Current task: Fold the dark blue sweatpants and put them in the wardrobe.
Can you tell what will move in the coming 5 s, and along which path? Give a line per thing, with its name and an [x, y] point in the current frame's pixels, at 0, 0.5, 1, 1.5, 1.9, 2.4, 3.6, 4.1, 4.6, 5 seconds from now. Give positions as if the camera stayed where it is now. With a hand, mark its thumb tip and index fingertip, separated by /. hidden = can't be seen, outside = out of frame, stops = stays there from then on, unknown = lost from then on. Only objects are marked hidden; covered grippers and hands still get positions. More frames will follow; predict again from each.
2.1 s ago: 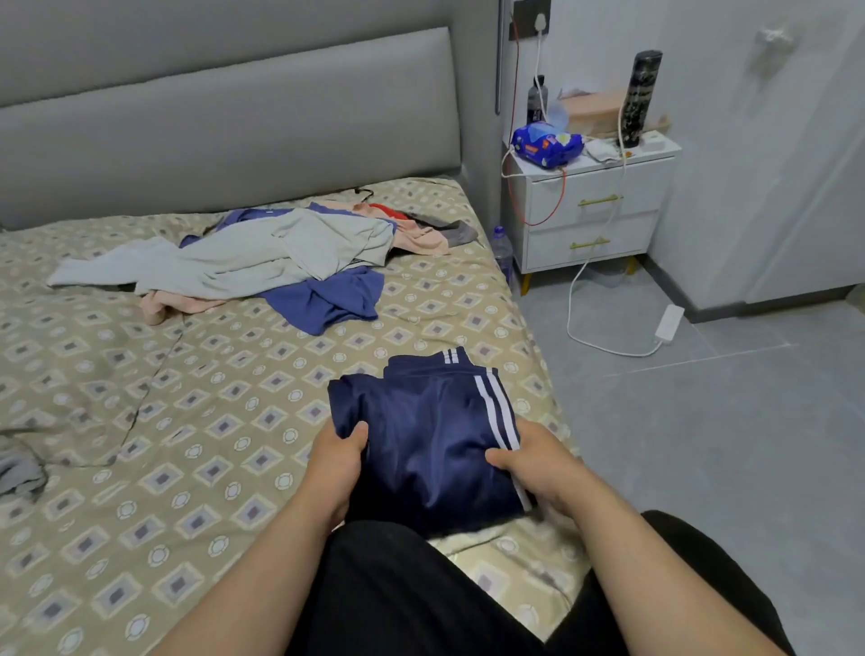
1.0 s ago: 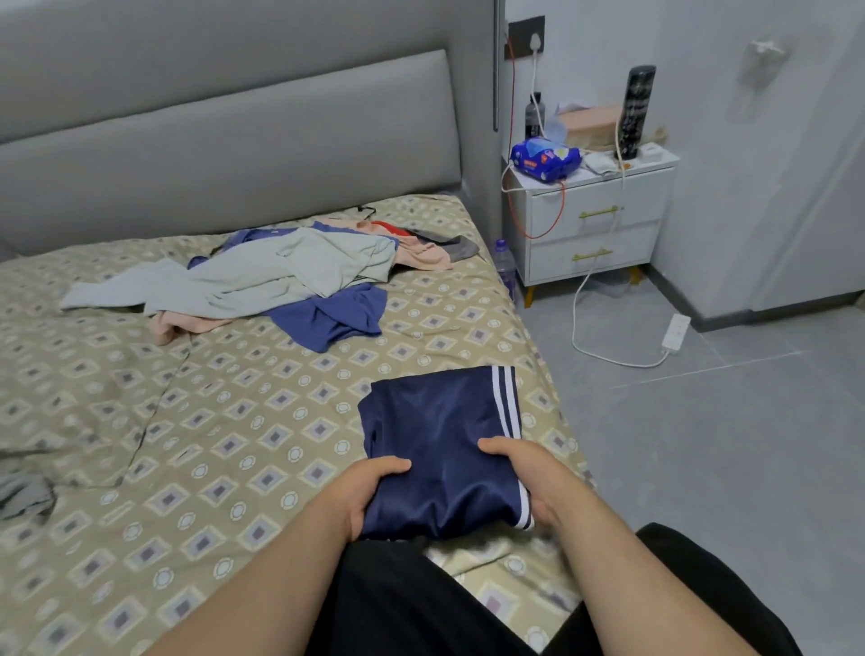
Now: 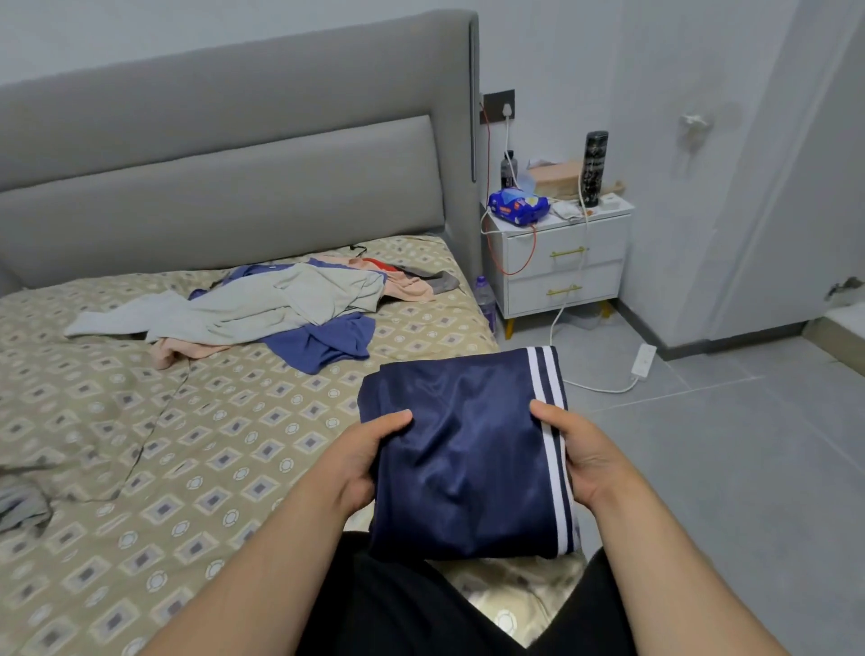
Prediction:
dark blue sweatpants with white stripes: [469, 456] [531, 389] [591, 330] [804, 52] outside outside outside outside outside outside
left hand: [418, 416]/[423, 413] [481, 376]/[475, 366] [543, 340]/[540, 338] [705, 109]/[690, 123] outside outside outside outside outside outside
right hand: [522, 406]/[505, 403] [554, 384]/[563, 374] [608, 353]/[610, 338] [808, 119]/[803, 108] outside outside outside outside outside outside

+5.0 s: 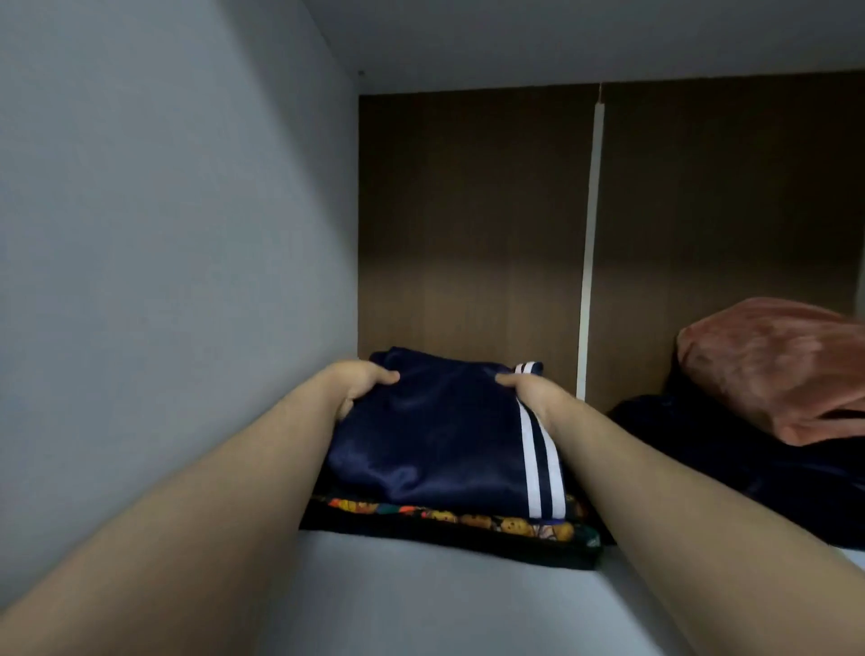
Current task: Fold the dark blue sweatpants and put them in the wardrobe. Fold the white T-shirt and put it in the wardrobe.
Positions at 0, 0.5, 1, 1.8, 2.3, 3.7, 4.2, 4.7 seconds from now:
dark blue sweatpants with white stripes: [443, 433] [435, 442] [444, 450] [450, 447] [481, 506] hidden hidden hidden
left hand: [401, 383]/[398, 400] [402, 411]/[403, 409] [443, 397]/[429, 370] [424, 435]/[419, 434] outside unknown
right hand: [497, 384]/[490, 398] [488, 418]/[498, 370] [452, 412]/[462, 369] [509, 444]/[504, 445] outside/[492, 606] unknown

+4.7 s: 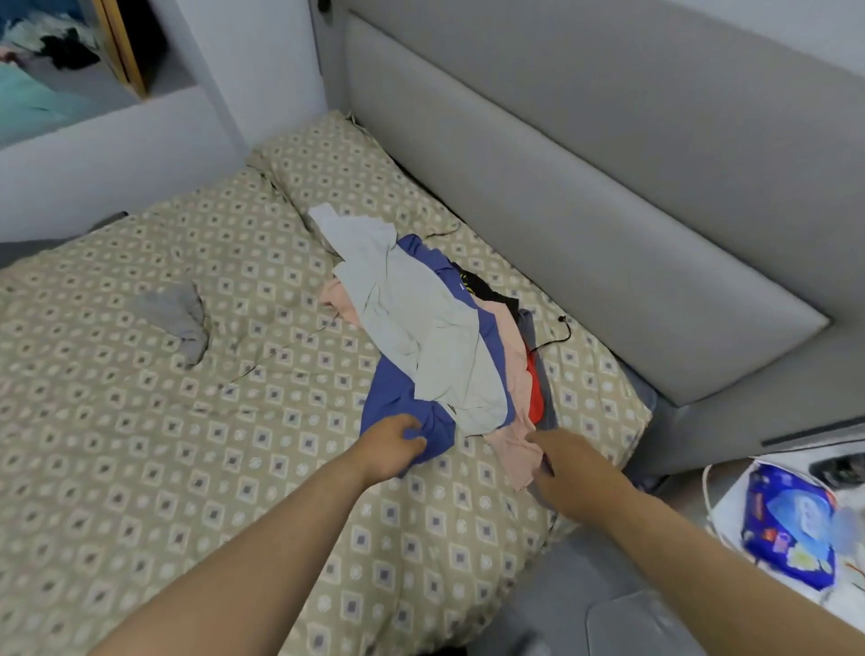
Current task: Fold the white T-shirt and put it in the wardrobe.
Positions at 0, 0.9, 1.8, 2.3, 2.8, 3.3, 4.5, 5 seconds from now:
white printed T-shirt: [419, 325] [427, 323] [327, 192] [306, 264] [149, 226] outside outside hidden
left hand: [420, 435]/[423, 428] [416, 382]/[421, 373] outside outside unknown
right hand: [530, 466]/[519, 437] [489, 396]/[482, 393] [418, 218]/[413, 220] outside outside/[55, 66] outside unknown

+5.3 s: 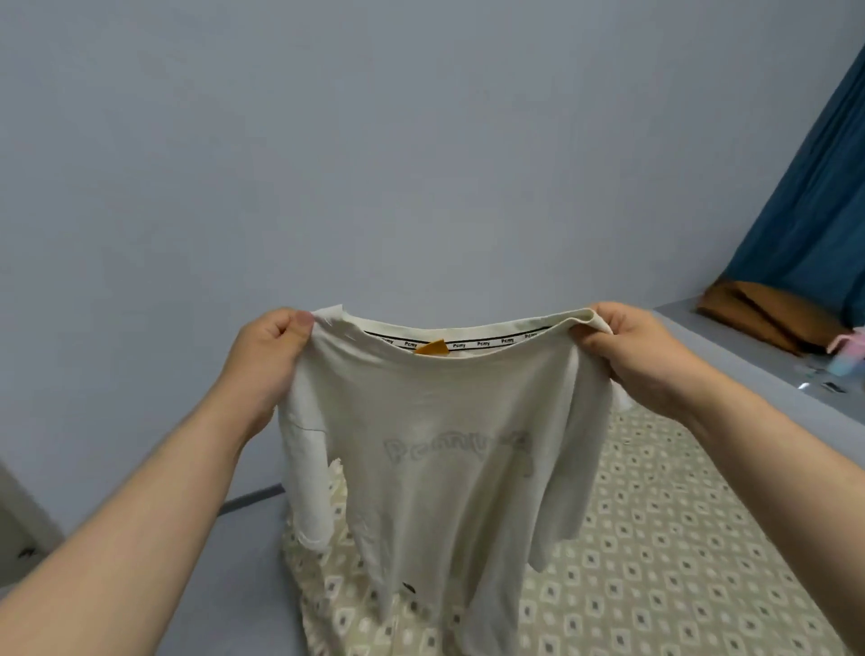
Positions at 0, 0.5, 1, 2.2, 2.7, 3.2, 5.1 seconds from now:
white printed T-shirt: [439, 480] [356, 508] [372, 568] [539, 607] [482, 651] [430, 579] [485, 644]
left hand: [307, 313]/[319, 338] [229, 440]/[245, 453] [256, 582]/[265, 595] [484, 544]/[472, 565] [404, 618]/[413, 624] [384, 534]/[360, 515] outside
right hand: [567, 334]/[573, 346] [420, 417]/[415, 418] [435, 503]/[445, 515] [645, 455]/[654, 463] [519, 553]/[521, 563] [436, 495]/[441, 467] outside

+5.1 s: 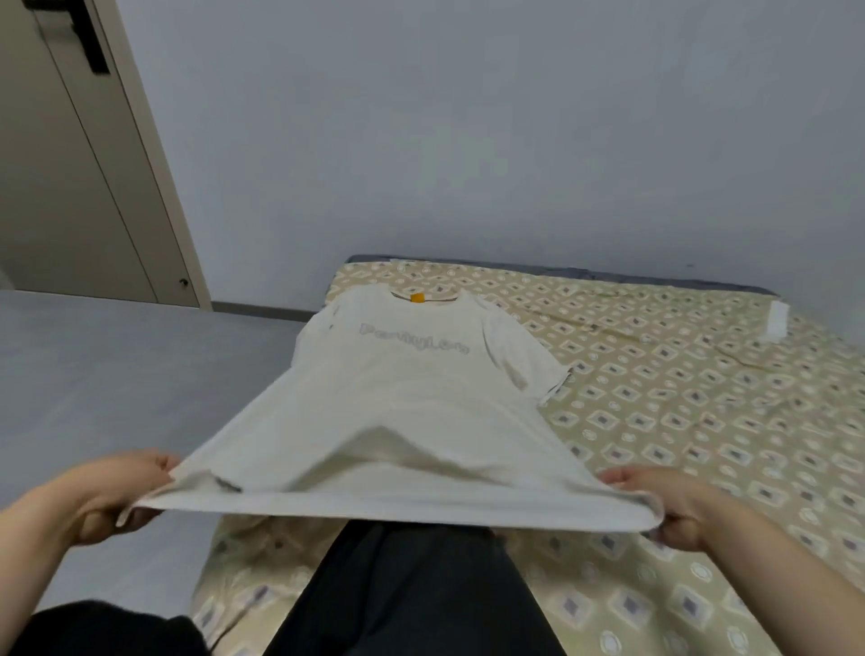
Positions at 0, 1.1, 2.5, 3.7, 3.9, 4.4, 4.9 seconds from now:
white printed T-shirt: [412, 392] [411, 410] [410, 408] [401, 424] [401, 424] [407, 392] [413, 380]
left hand: [171, 509]/[175, 505] [203, 513]/[186, 513] [313, 503]/[305, 502] [484, 439]/[471, 403] [504, 409]/[489, 376] [500, 421]/[488, 396] [509, 397]/[497, 378]
right hand: [607, 504]/[593, 496] [610, 534]/[591, 518] [523, 505]/[525, 508] [547, 441]/[555, 425] [545, 410]/[552, 408] [556, 358]/[558, 375] [554, 367]/[565, 335]

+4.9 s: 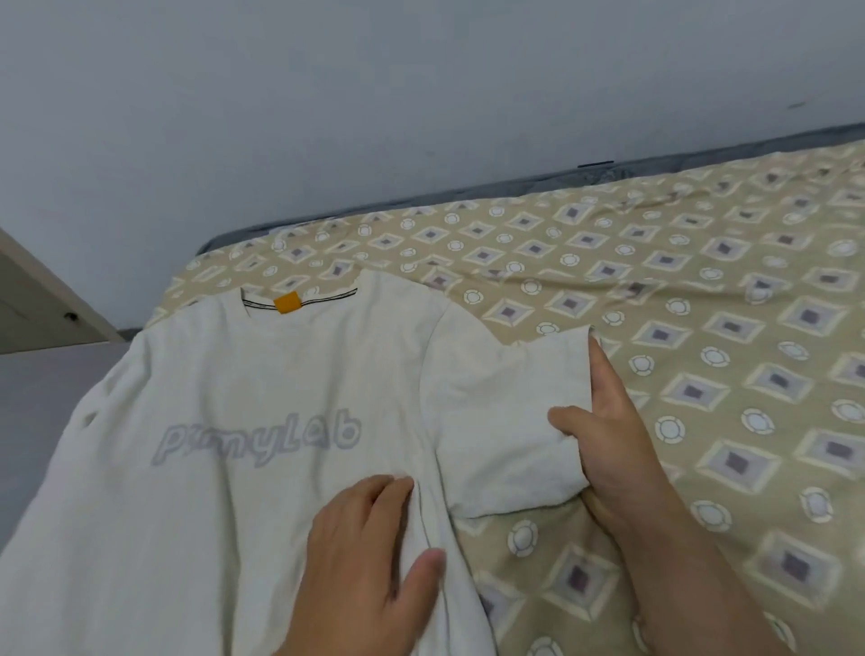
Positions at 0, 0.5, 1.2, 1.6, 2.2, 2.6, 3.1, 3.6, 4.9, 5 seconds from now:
white printed T-shirt: [264, 494] [296, 480] [302, 475] [292, 480] [291, 484] [284, 486] [284, 486] [284, 486] [309, 506] [304, 508]
left hand: [437, 554]/[420, 480] [539, 450]/[506, 385] [581, 340]/[599, 367] [482, 353]/[505, 335] [384, 352]/[383, 365] [374, 399]/[353, 366] [362, 541]/[341, 497] [193, 602]/[240, 568] [29, 497]/[56, 501] [6, 473]/[7, 467]
right hand: [552, 418]/[570, 333] [605, 385]/[618, 334] [607, 359]/[567, 323] [570, 386]/[595, 314] [539, 404]/[518, 375] [541, 403]/[518, 378] [488, 438]/[488, 422] [369, 434]/[390, 403] [236, 531]/[264, 477] [235, 528]/[263, 475]

